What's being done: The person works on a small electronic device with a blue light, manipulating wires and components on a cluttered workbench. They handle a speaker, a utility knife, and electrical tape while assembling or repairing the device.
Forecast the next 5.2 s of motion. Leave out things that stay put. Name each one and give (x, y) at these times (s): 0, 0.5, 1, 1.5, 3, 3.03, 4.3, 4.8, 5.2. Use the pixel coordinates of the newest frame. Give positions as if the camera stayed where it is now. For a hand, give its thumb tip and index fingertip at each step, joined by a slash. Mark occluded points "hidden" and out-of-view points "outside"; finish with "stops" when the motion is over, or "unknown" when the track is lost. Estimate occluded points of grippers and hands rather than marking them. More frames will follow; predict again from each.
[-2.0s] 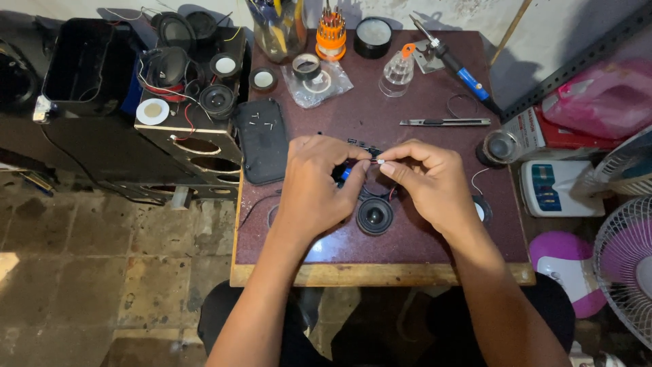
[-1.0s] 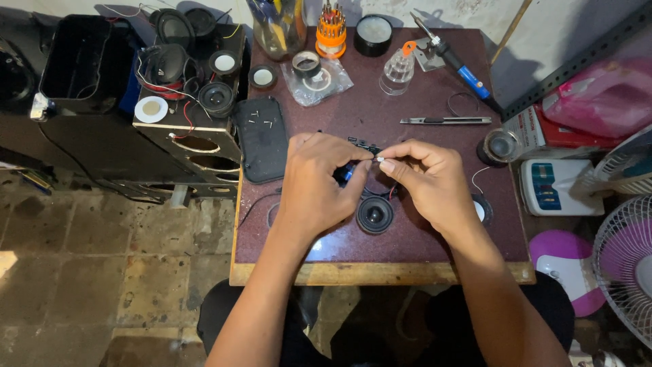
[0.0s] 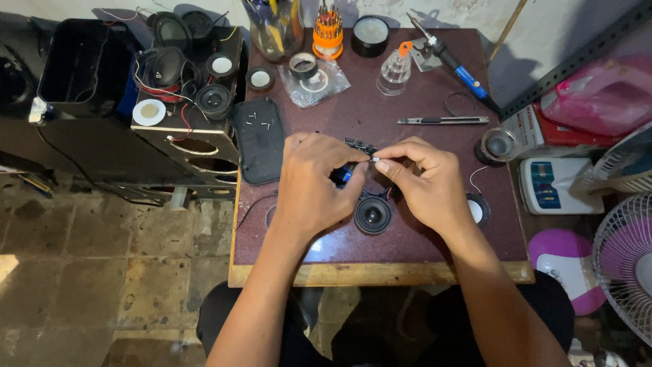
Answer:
open black electronic device with blue battery and LED: (360, 167) (360, 168) (360, 168) (360, 167) (361, 166) (361, 166) (353, 168) (344, 160) (343, 159)
left hand: (363, 164)/(369, 161) (364, 163)/(368, 161) (363, 163)/(366, 161) (365, 163)/(366, 163) (367, 162)/(372, 155) (366, 163)/(371, 155) (280, 171)/(277, 126) (247, 183)/(244, 149) (236, 179)/(231, 143)
right hand: (379, 163)/(375, 154) (378, 163)/(374, 155) (377, 162)/(373, 155) (378, 162)/(373, 154) (379, 163)/(374, 156) (379, 163)/(374, 156) (399, 205)/(394, 144) (388, 188)/(382, 138) (393, 227)/(410, 183)

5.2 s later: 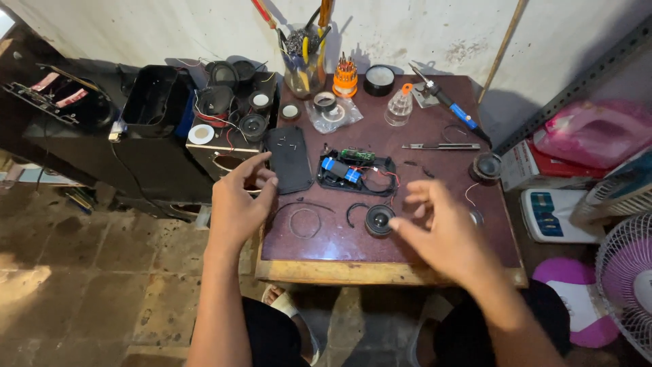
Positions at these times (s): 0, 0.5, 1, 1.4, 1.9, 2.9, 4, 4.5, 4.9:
small black speaker: (380, 220) (380, 219) (380, 219) (381, 220) (380, 218) (345, 207) (338, 206) (310, 210) (305, 206)
curved black rubber strip: (349, 210) (349, 210) (354, 207) (355, 208) (357, 210) hidden (291, 228) stops
left hand: (271, 183)/(269, 155) (337, 213)/(336, 203) (348, 209)/(343, 211) (352, 211)/(346, 208) (353, 211)/(345, 210) (245, 172)/(250, 171) (290, 224)/(289, 223) (290, 221)/(290, 222) (286, 218)/(288, 217)
right hand: (398, 228)/(411, 192) (370, 240)/(392, 200) (372, 239)/(392, 207) (373, 238)/(394, 206) (374, 235)/(391, 205) (338, 225)/(359, 205) (347, 228)/(339, 196) (321, 234)/(312, 201) (312, 231)/(312, 198)

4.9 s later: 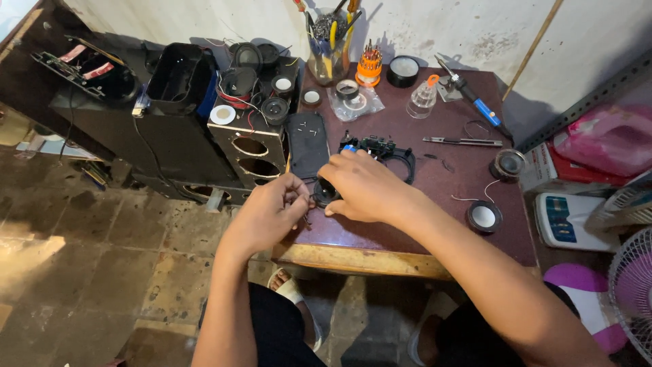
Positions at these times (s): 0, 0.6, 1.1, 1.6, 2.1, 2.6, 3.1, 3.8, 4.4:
curved black rubber strip: (307, 212) (298, 203) (393, 206) (392, 237) (383, 237) stops
left hand: (307, 201)/(307, 200) (295, 192)/(301, 191) (380, 213)/(380, 208) (335, 198)/(327, 153) (325, 210)/(322, 156) (323, 210)/(316, 145) (323, 212)/(316, 145) (323, 210)/(322, 156) (319, 209)/(321, 161)
right hand: (329, 216)/(331, 184) (328, 183)/(329, 158) (394, 212)/(388, 192) (400, 222)/(394, 221) (392, 223)/(387, 220) stops

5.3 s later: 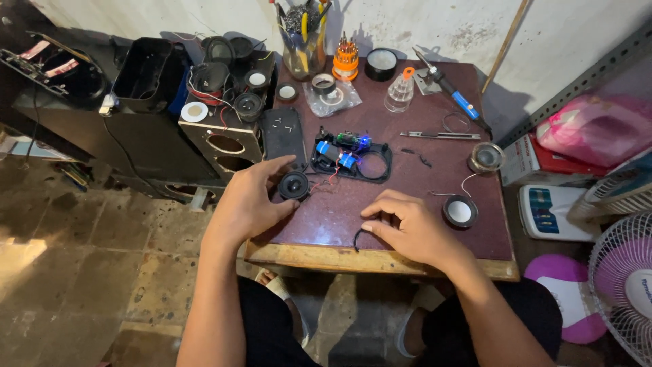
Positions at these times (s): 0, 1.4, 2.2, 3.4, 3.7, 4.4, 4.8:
small black speaker: (293, 186) (318, 188) stops
small speaker with white cone: (459, 211) (459, 211) (459, 211) (394, 165) (404, 174) (395, 176) (392, 175)
silver utility knife: (440, 135) (428, 135) (499, 113) (463, 203) (465, 219) hidden hidden
curved black rubber strip: (357, 236) hidden (374, 195) stops
left hand: (291, 206)/(292, 158) (399, 213)/(403, 208) (440, 229)/(450, 179) (406, 185)/(373, 114) (417, 189)/(375, 123) (414, 188)/(356, 128) (409, 185)/(355, 129)
right hand: (368, 224)/(362, 217) (428, 141)/(435, 136) (496, 117)/(487, 115) (454, 203)/(453, 190) (444, 182)/(439, 172) (427, 191)/(423, 177) (421, 192)/(418, 180)

